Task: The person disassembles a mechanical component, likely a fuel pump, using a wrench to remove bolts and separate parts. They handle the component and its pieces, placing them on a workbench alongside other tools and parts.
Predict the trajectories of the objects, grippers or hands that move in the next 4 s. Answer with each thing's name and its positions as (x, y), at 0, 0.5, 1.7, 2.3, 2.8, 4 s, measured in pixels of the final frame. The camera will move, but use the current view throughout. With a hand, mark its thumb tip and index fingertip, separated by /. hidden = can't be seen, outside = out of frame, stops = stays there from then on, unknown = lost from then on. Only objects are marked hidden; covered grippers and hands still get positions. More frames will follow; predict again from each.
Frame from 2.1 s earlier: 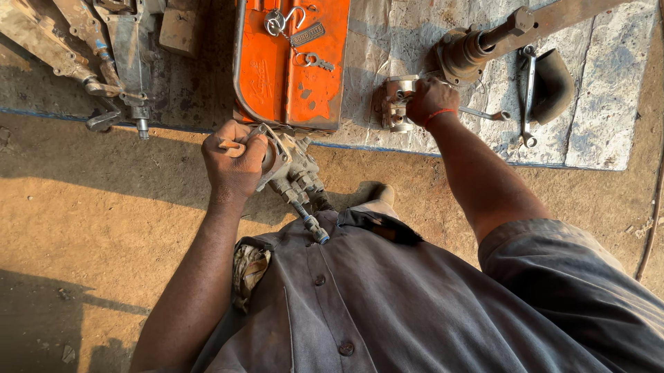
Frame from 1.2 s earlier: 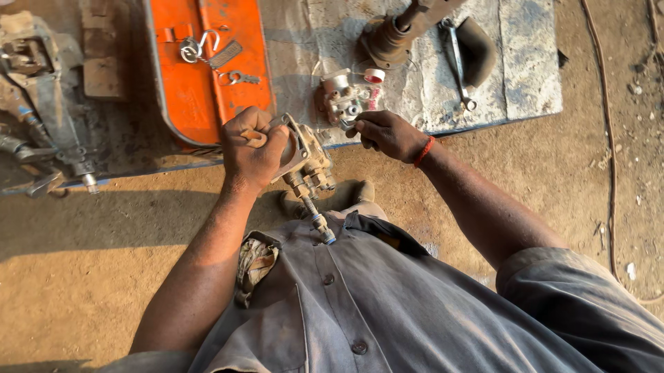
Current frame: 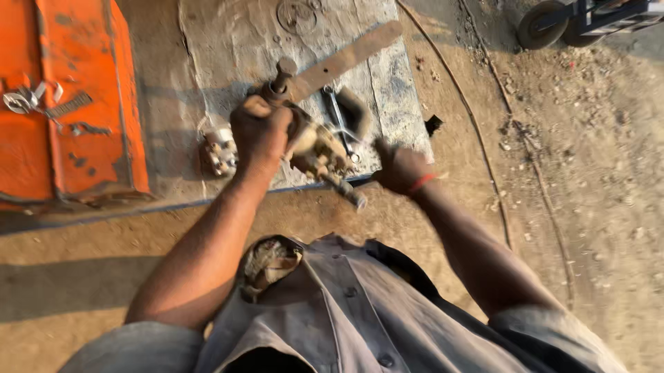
dusty valve body with pipe fittings: (313, 147) (312, 156) (160, 218) (125, 206) (120, 210) (115, 214)
long offset ring wrench: (351, 136) (355, 159) (311, 126) stops
small threaded metal fitting: hidden hidden (200, 198) (172, 199) (168, 203) (169, 207)
left hand: (286, 108)/(281, 118) (288, 120)/(275, 124) (132, 185)/(103, 194) (96, 173)/(66, 178) (92, 179)/(63, 185) (88, 180)/(57, 186)
right hand: (387, 178)/(382, 159) (366, 148)/(357, 166) (199, 193)/(213, 204) (172, 195)/(176, 196) (170, 206)/(171, 199) (178, 208)/(174, 196)

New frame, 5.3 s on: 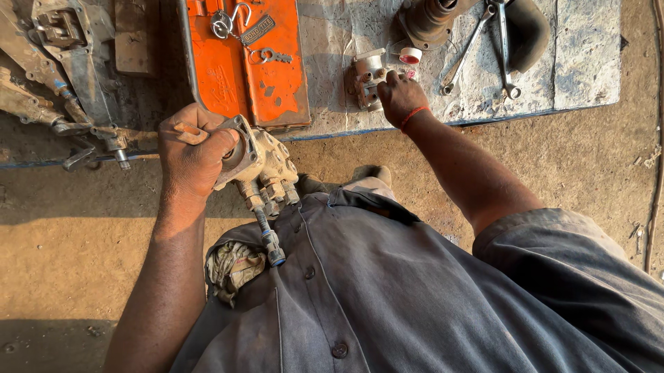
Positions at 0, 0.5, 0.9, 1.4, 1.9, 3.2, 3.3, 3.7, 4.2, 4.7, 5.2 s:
dusty valve body with pipe fittings: (259, 161) (256, 162) (254, 161) (255, 162) (257, 161) (260, 160) (260, 160) (255, 153) (336, 129) (494, 193) (386, 157)
shiny silver valve body: (368, 81) (368, 81) (368, 81) (368, 81) (368, 81) (368, 81) (368, 81) (379, 76) (400, 77) stops
left hand: (229, 133)/(216, 140) (223, 134)/(213, 140) (224, 135)/(213, 142) (226, 135)/(213, 144) (229, 135)/(215, 144) (231, 132)/(220, 140) (231, 132)/(219, 140) (207, 123)/(202, 128) (271, 84)/(305, 87) (478, 117)/(477, 108) (337, 122)/(336, 112)
right hand: (384, 90)/(382, 87) (377, 88)/(395, 101) (374, 87)/(393, 69) (383, 87)/(399, 88) (382, 80)/(403, 90) (387, 86)/(394, 88) (387, 88)/(394, 93) (369, 87)/(386, 95) (356, 175)/(379, 81) (511, 255)/(482, 133) (402, 203)/(402, 114)

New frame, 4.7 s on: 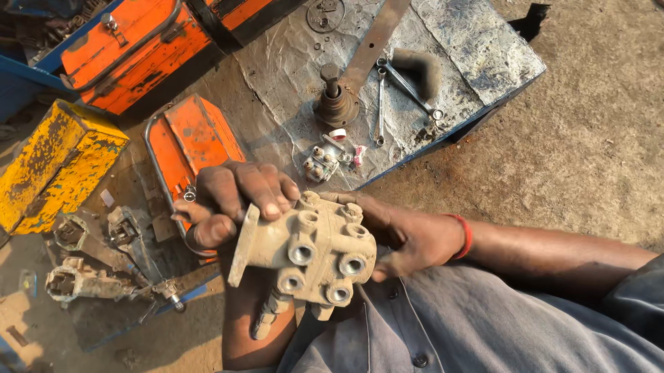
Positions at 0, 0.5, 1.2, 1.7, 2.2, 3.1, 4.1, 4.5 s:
dusty valve body with pipe fittings: (311, 249) (305, 233) (292, 366) outside (293, 352) outside (298, 372) outside
shiny silver valve body: (325, 161) (325, 161) (320, 167) (334, 149) (332, 144) (321, 152) (325, 156) (329, 152)
left hand: (223, 230)/(237, 218) (244, 232)/(257, 219) outside/(263, 371) outside (258, 371)/(268, 359) outside outside outside
right hand: (369, 284)/(324, 199) (336, 262)/(308, 196) (325, 169)/(306, 151) (323, 146)/(310, 151) (371, 121)/(372, 117) (339, 169)/(305, 130) (324, 131)/(306, 145) (327, 130)/(313, 141)

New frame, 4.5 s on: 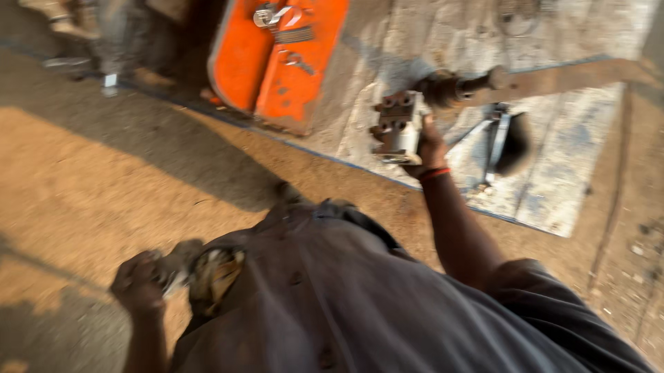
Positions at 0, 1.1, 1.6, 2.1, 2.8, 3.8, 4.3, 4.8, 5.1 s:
dusty valve body with pipe fittings: (178, 264) (113, 226) (123, 232) (140, 229) (161, 222) (177, 208) (167, 213) (200, 237) (268, 222)
shiny silver valve body: (399, 127) (376, 143) (367, 135) (360, 139) (352, 140) (357, 140) stops
long offset ring wrench: (467, 135) (467, 135) (467, 135) (467, 135) (467, 135) (467, 135) (467, 135) (470, 135) (472, 152)
left hand: (143, 258)/(146, 253) (20, 253)/(46, 227) (39, 254)/(63, 231) (62, 249)/(81, 228) (90, 236)/(107, 213) (104, 222)/(116, 198) (99, 228)/(115, 208) (146, 256)/(153, 229) (221, 228)/(220, 206)
right hand: (431, 116)/(399, 103) (371, 142)/(397, 122) (352, 138)/(390, 117) (356, 158)/(387, 123) (351, 124)/(359, 132) (358, 137)/(365, 133) (427, 97)/(431, 97) (438, 141)/(454, 139) (452, 177)/(449, 160)

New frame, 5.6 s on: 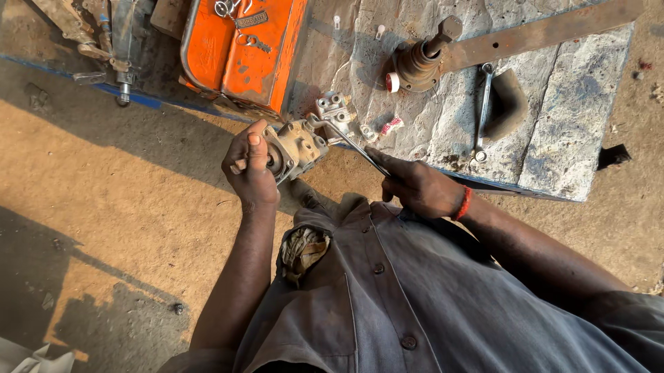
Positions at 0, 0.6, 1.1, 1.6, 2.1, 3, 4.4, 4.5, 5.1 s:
dusty valve body with pipe fittings: (294, 150) (284, 157) (292, 160) (383, 138) (406, 148) (419, 142) (415, 141) (415, 144) (400, 173)
long offset ring wrench: (353, 146) (326, 157) (336, 163) (418, 147) (436, 158) (448, 153) (443, 158) (440, 167) (462, 172)
left hand: (255, 136)/(260, 124) (254, 145)/(256, 131) (257, 143)/(262, 132) (381, 100)/(381, 99) (415, 112)/(416, 110) (434, 107)/(436, 110) (438, 89)/(417, 95) (448, 68)/(430, 75) (416, 154)/(422, 160)
right hand: (389, 185)/(371, 148) (365, 197)/(345, 160) (373, 197)/(347, 160) (428, 185)/(427, 153) (440, 189)/(441, 172) (435, 198)/(445, 179) (420, 193)/(442, 184) (424, 174)/(443, 166) (497, 150)/(498, 160)

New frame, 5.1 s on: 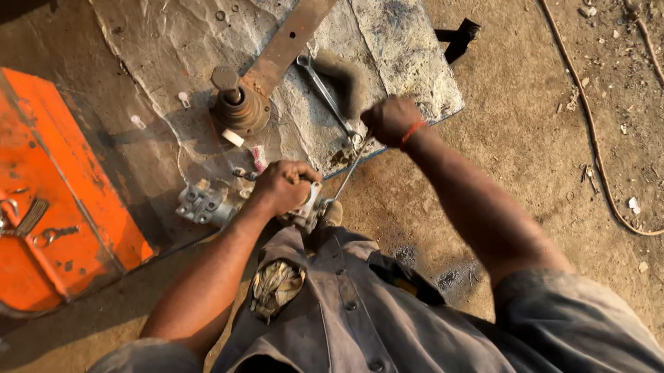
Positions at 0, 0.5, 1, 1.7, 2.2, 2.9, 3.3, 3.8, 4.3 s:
dusty valve body with pipe fittings: (305, 207) (295, 191) (238, 250) (118, 342) (90, 366) outside outside outside outside
long offset ring wrench: (351, 171) (344, 184) (272, 238) (79, 249) (54, 262) stops
left hand: (304, 182)/(315, 179) (252, 183)/(256, 171) (196, 251)/(198, 233) (74, 353)/(69, 332) outside/(27, 372) outside outside outside outside
right hand: (366, 123)/(374, 130) (399, 158)/(395, 165) (323, 238)/(332, 227) (141, 241)/(154, 242) (126, 255)/(116, 231) (150, 255)/(155, 254) (151, 297)/(155, 292) outside outside

